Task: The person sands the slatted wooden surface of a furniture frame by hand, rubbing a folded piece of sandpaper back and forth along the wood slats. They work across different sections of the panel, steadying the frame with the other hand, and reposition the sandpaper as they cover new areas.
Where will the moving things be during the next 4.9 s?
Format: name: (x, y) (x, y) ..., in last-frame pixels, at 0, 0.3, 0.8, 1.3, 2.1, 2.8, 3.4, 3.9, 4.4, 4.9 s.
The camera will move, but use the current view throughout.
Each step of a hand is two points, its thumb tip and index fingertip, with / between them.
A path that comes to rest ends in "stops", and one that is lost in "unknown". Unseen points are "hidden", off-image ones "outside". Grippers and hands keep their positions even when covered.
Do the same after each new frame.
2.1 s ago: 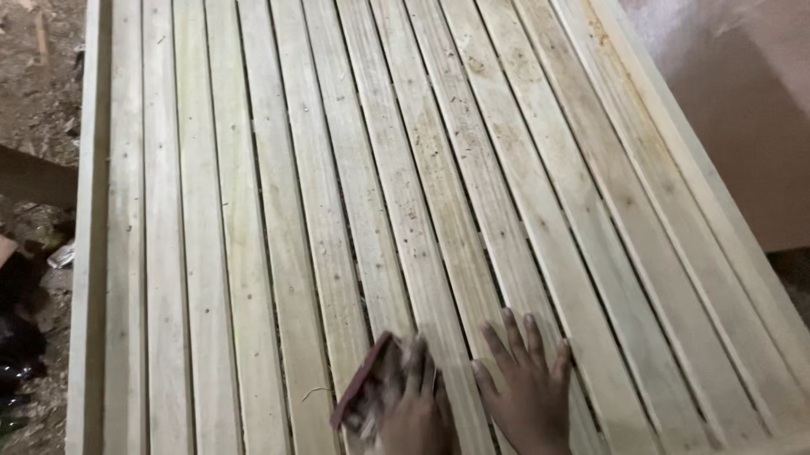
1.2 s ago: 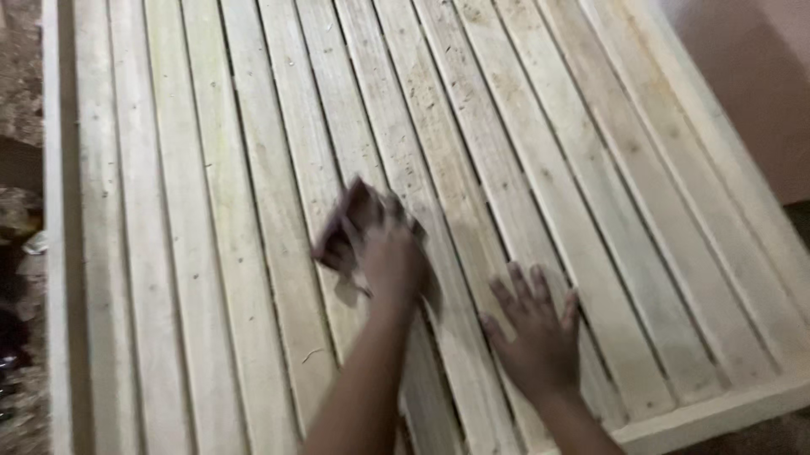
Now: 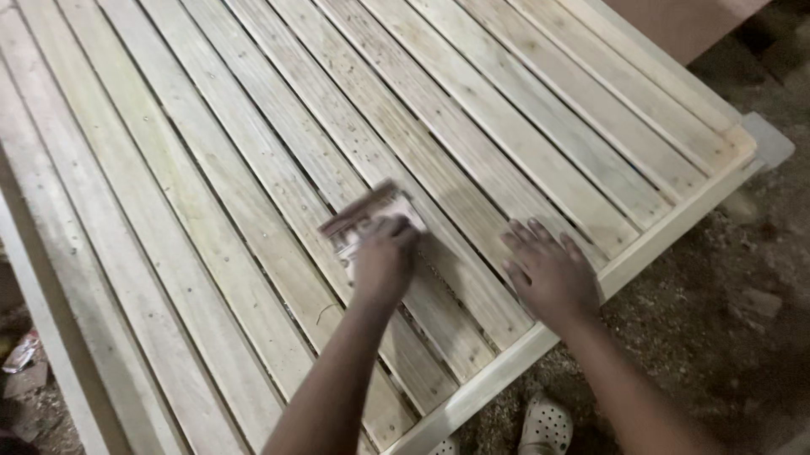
folded maroon sandpaper with printed backing: (372, 230) (455, 308) (466, 270) (445, 244) (388, 162) (338, 141) (371, 227) (389, 215) (418, 275) (422, 279)
left hand: (413, 258)/(428, 243) (492, 355)/(500, 342) (474, 330)/(476, 322) (461, 324)/(460, 307) (397, 173)/(415, 169) (380, 144)/(381, 143) (416, 220)/(410, 223) (431, 229)/(420, 199) (451, 292)/(439, 261) (456, 280)/(443, 253)
right hand: (509, 263)/(506, 231) (519, 260)/(517, 240) (536, 254)/(531, 241) (559, 248)/(557, 233) (574, 247)/(570, 222) (572, 257)/(574, 234) (472, 227)/(464, 191) (470, 222)/(462, 189) stops

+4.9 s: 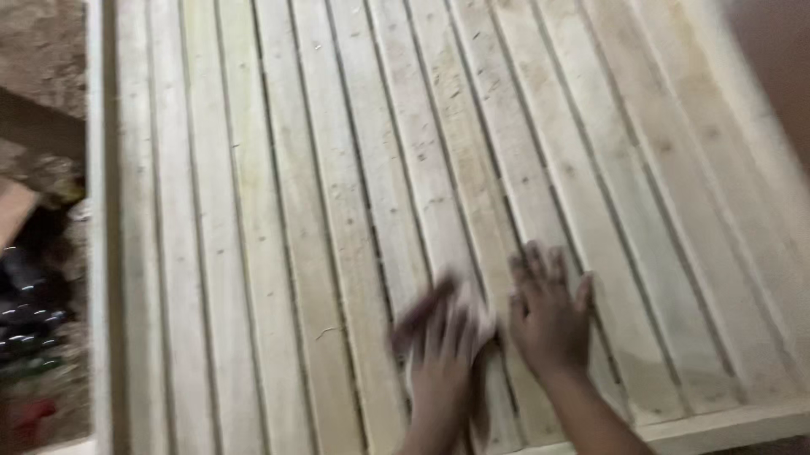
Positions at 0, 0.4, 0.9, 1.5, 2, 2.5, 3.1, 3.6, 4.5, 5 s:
folded maroon sandpaper with printed backing: (440, 325) (454, 356) (460, 347) (449, 343) (441, 327) (448, 345) (468, 387) (470, 386) (450, 229) (473, 251)
left hand: (473, 341)/(472, 310) (486, 371)/(487, 338) (500, 363)/(494, 329) (493, 363)/(485, 322) (481, 342)/(473, 299) (474, 354)/(480, 326) (496, 438)/(517, 412) (488, 428)/(516, 425) (485, 259)/(487, 232) (505, 296)/(521, 260)
right hand: (514, 291)/(515, 252) (515, 295)/(515, 256) (526, 295)/(523, 253) (535, 292)/(534, 252) (537, 295)/(536, 251) (540, 286)/(547, 244) (539, 339)/(550, 296) (550, 344)/(558, 303) (589, 335)/(586, 289) (605, 338)/(584, 293)

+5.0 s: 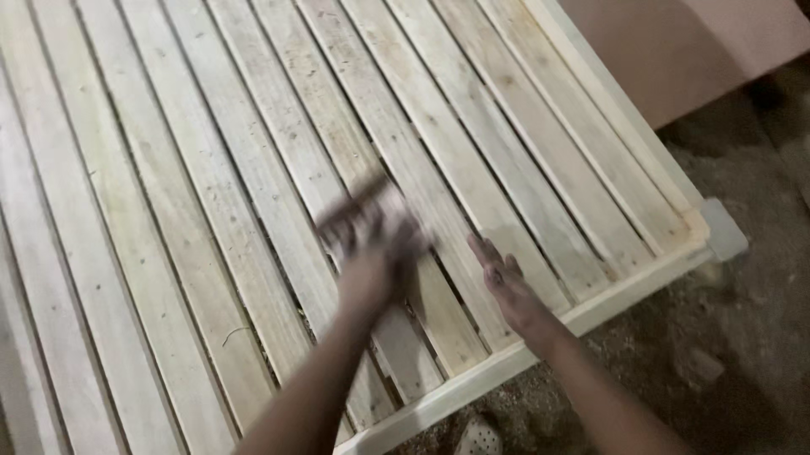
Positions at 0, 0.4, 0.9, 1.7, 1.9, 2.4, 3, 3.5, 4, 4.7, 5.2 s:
folded maroon sandpaper with printed backing: (370, 225) (437, 274) (458, 309) (405, 335) (344, 223) (382, 280) (346, 197) (335, 191) (353, 219) (483, 338) (534, 205)
left hand: (410, 259)/(416, 222) (469, 317)/(480, 293) (494, 354)/(514, 336) (438, 343)/(431, 302) (379, 241)/(382, 221) (424, 285)/(417, 271) (380, 208)/(379, 194) (376, 188)/(371, 162) (383, 220)/(390, 202) (455, 342)/(456, 341) (381, 218)/(361, 204)
right hand: (491, 269)/(476, 237) (491, 266)/(479, 237) (507, 257)/(489, 227) (456, 259)/(449, 227) (449, 263)/(446, 235) (454, 262)/(446, 233) (452, 265)/(445, 236) (450, 267)/(445, 239) (450, 264)/(445, 235) (544, 321)/(468, 277) (523, 213)/(523, 192)

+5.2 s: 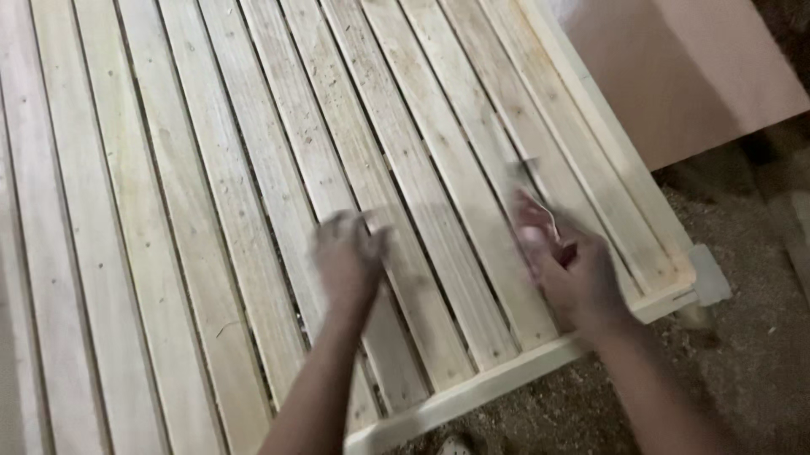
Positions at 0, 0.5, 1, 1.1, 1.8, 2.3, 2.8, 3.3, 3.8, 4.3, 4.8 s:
folded maroon sandpaper with printed backing: (538, 234) (480, 309) (489, 312) (481, 283) (484, 284) (478, 252) (494, 298) (485, 282) (465, 229) (480, 248) (473, 250)
left hand: (388, 230)/(369, 215) (361, 254)/(335, 227) (361, 253)/(334, 225) (361, 253)/(334, 226) (364, 249)/(334, 220) (366, 249)/(337, 218) (377, 247)/(358, 207) (378, 250)/(363, 213) stops
right hand: (527, 241)/(528, 220) (455, 358)/(430, 315) (459, 327)/(427, 287) (456, 302)/(434, 260) (458, 301)/(431, 254) (437, 274)/(426, 233) (451, 316)/(441, 266) (446, 290)/(437, 251) (434, 240)/(418, 200) (457, 235)/(447, 227) (437, 268)/(421, 234)

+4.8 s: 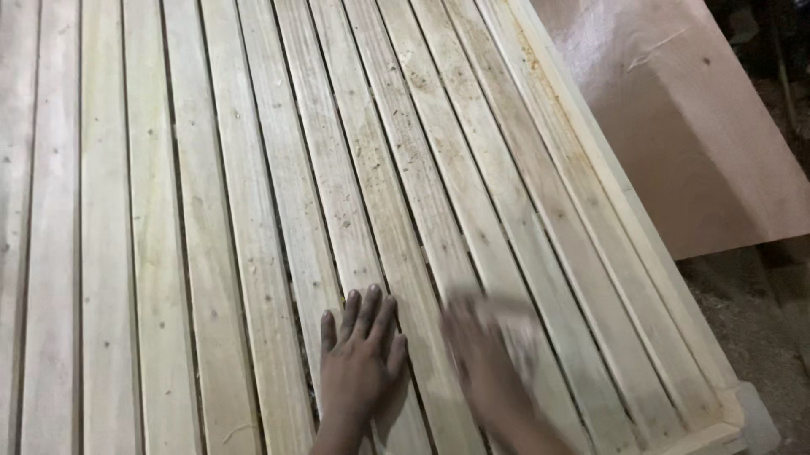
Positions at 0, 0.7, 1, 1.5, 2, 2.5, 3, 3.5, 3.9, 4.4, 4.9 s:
folded maroon sandpaper with printed backing: (496, 339) (523, 387) (502, 289) (509, 317) (470, 332) (463, 355) (445, 267) (412, 256) (442, 386) (392, 269) (552, 278)
left hand: (399, 338)/(387, 297) (405, 335)/(393, 294) (403, 334)/(390, 292) (402, 330)/(390, 289) (402, 330)/(391, 287) (378, 315)/(344, 285) (376, 313)/(362, 281) (358, 318)/(346, 286) (347, 322)/(333, 289) (329, 322)/(323, 289) (430, 300)/(377, 294)
right hand: (456, 353)/(443, 314) (478, 391)/(470, 352) (460, 296)/(464, 264) (462, 326)/(456, 285) (430, 352)/(414, 315) (417, 366)/(410, 323) (400, 284)/(394, 250) (367, 273)/(356, 237) (403, 405)/(378, 378) (360, 293)/(341, 264) (534, 331)/(500, 286)

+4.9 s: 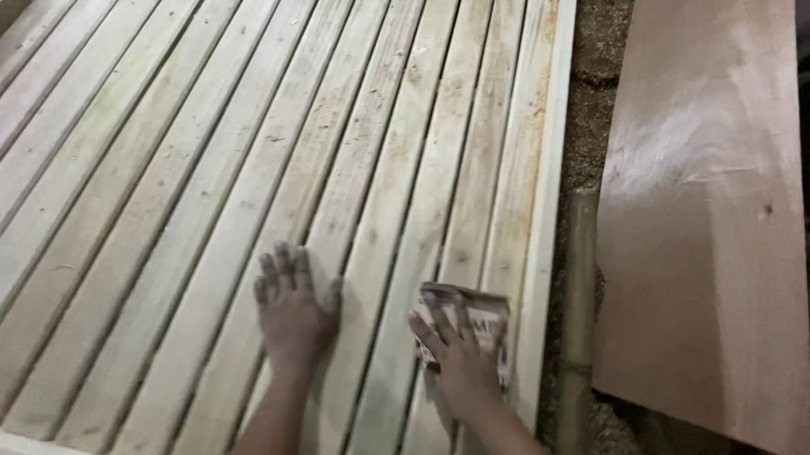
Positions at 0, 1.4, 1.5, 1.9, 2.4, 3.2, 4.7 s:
folded maroon sandpaper with printed backing: (464, 331) (486, 152) (480, 168) (465, 189) (456, 146) (433, 210) (453, 121)
left hand: (339, 284)/(297, 252) (430, 280)/(381, 262) (443, 257)/(385, 240) (454, 190)/(456, 206) (500, 144)/(486, 127) (484, 211)/(480, 189) (496, 120)/(489, 110)
right hand: (417, 370)/(413, 311) (477, 164)/(484, 174) (473, 174)/(468, 181) (475, 153)/(448, 163) (498, 123)/(496, 111) (507, 142)/(506, 112) (535, 51)/(536, 21)

